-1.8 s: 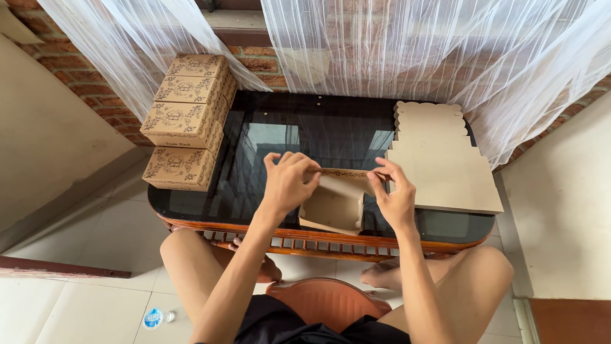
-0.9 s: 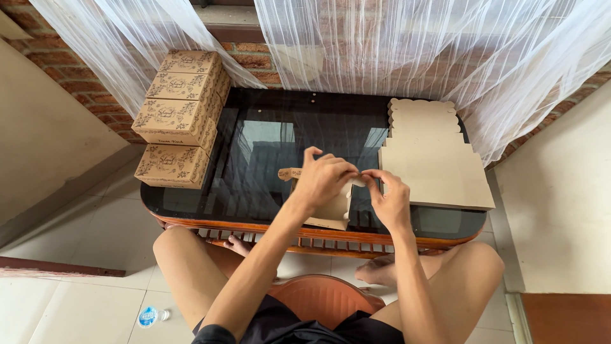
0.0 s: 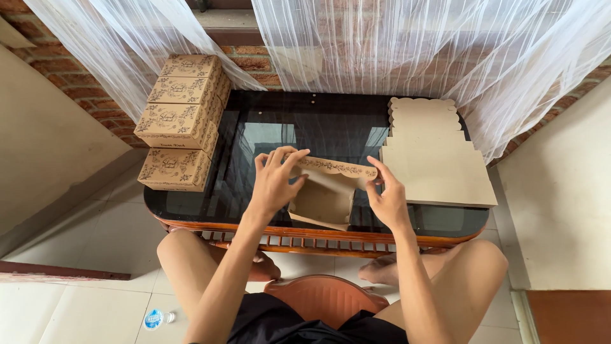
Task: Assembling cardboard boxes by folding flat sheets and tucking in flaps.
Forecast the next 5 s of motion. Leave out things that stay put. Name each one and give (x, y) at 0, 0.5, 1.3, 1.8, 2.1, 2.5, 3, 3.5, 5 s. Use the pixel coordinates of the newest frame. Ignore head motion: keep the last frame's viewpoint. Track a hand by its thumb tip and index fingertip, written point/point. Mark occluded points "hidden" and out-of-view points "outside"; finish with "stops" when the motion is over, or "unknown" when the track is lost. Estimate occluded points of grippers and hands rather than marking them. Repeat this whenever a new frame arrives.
printed kraft cardboard box: (325, 192) (317, 188) (313, 183) (311, 178) stops
left hand: (303, 178)/(306, 153) (364, 182)/(359, 193) (361, 173)/(356, 180) (355, 177)/(354, 183) (349, 177)/(344, 179) (350, 174)/(353, 172) (355, 173)/(351, 164) (360, 176)/(339, 175) (348, 174)/(347, 178)
right hand: (369, 181)/(367, 158) (364, 178)/(360, 170) (363, 180)/(356, 169) (359, 176)/(355, 173) (359, 175)/(354, 175) (363, 174)/(358, 171) (363, 176)/(360, 173) (356, 177)/(359, 176) (357, 177)/(354, 175)

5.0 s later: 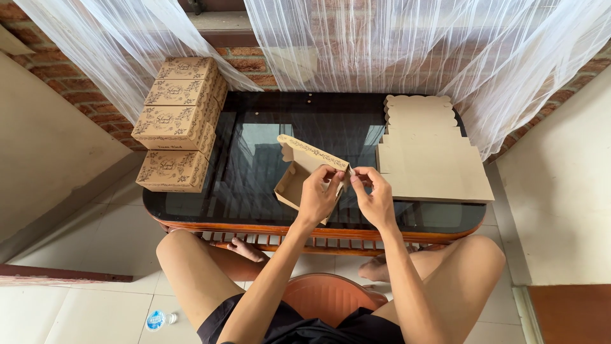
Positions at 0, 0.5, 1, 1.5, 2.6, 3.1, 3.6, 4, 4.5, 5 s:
printed kraft cardboard box: (304, 176) (303, 173) (303, 174) (303, 175) (306, 188) (317, 168) (332, 195) (332, 193) (332, 192) (338, 186)
left hand: (342, 172)/(342, 176) (344, 175)/(343, 177) (343, 176)/(341, 180) (344, 175)/(343, 181) (348, 182)/(349, 183) (346, 180)/(350, 177) (336, 191)/(340, 183) (301, 183)/(304, 180) (297, 177)/(291, 170) (295, 181)/(296, 180)
right hand: (352, 175)/(349, 173) (348, 176)/(348, 174) (350, 174)/(350, 174) (349, 175)/(349, 175) (355, 181)/(357, 186) (346, 180)/(352, 169) (368, 175)/(365, 164) (372, 173)/(369, 165) (370, 176)/(370, 189) (298, 193)/(307, 183)

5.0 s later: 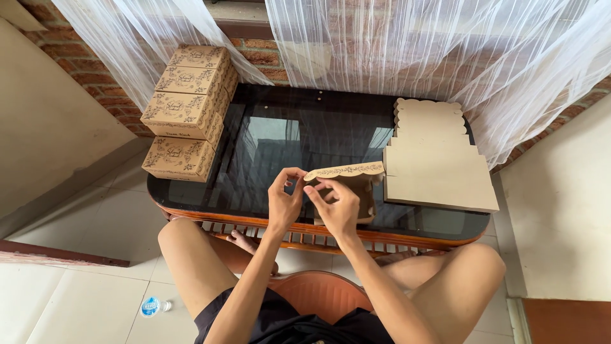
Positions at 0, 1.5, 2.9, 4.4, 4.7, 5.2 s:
left hand: (305, 177)/(305, 176) (319, 181)/(328, 180) (316, 176)/(316, 173) (318, 180)/(316, 181) stops
right hand: (306, 189)/(316, 180) (326, 185)/(324, 185) stops

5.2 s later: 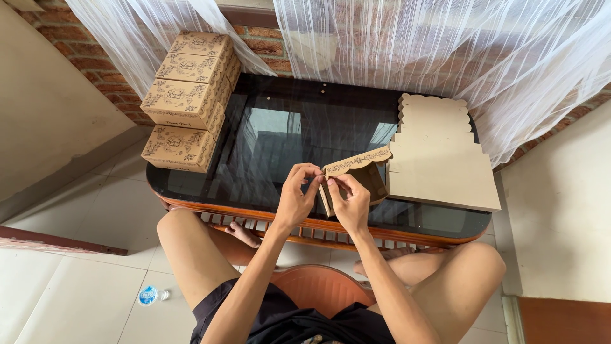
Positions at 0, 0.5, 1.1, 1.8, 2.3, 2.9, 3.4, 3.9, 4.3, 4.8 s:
printed kraft cardboard box: (358, 177) (359, 177) (360, 176) (356, 175) (351, 180) (348, 183) (344, 185) stops
left hand: (321, 177)/(320, 177) (325, 180)/(321, 177) (327, 181)/(326, 180) (320, 177)/(319, 170) (324, 178)/(322, 156) (314, 177)/(326, 164) (305, 181)/(306, 156) (316, 205)/(324, 177) (317, 207)/(321, 183) (320, 207)/(322, 182)
right hand: (328, 179)/(326, 179) (330, 178)/(327, 178) (332, 177)/(330, 180) (334, 189)/(329, 188) (369, 175)/(389, 162) (386, 173)/(380, 165) (379, 188)/(372, 162) (371, 198)/(368, 179) (373, 208)/(369, 184) (371, 207)/(368, 184)

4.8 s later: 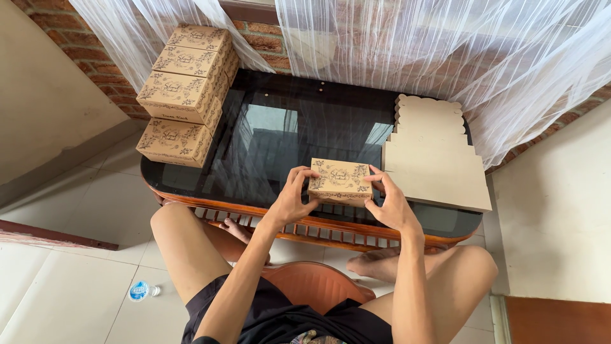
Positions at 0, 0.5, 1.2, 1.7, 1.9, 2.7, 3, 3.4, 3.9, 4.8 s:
printed kraft cardboard box: (340, 181) (341, 180) (342, 174) (341, 175) (341, 175) (343, 176) (344, 178) (340, 181) (251, 146) (162, 121)
left hand: (317, 202)/(319, 177) (319, 202)/(318, 179) (328, 196)/(320, 173) (323, 199)/(320, 178) (330, 190)/(320, 178) (334, 190)/(334, 163) (336, 189)/(312, 154) (325, 196)/(302, 158) (253, 178)/(222, 166) (248, 179)/(235, 164)
right hand: (367, 203)/(364, 180) (368, 203)/(366, 181) (366, 194)/(376, 174) (371, 199)/(373, 185) (379, 172)/(382, 166) (352, 187)/(355, 160) (348, 183)/(368, 156) (332, 207)/(370, 161) (234, 163)/(271, 127) (136, 141)/(187, 94)

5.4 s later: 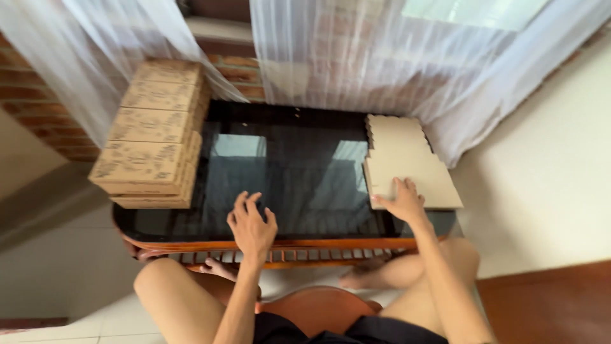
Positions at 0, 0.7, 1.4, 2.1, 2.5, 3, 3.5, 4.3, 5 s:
flat scalloped cardboard sheet: (406, 162) (406, 162) (405, 158) (399, 158) (352, 164) (298, 181) (298, 181) (301, 179) (304, 181)
left hand: (265, 211)/(257, 197) (264, 210)/(259, 197) (265, 209)/(262, 199) (263, 210)/(259, 198) (264, 208)/(259, 196) (284, 208)/(280, 188) (282, 215)/(284, 193) (284, 222)/(281, 214) (291, 211)/(280, 199)
right hand: (373, 198)/(395, 180) (403, 206)/(406, 192) (428, 192)/(426, 189) (411, 194)/(409, 189) (360, 209)/(355, 202) (300, 226)/(302, 226) (320, 219)/(322, 192) (334, 226)/(335, 209) (345, 203)/(348, 199)

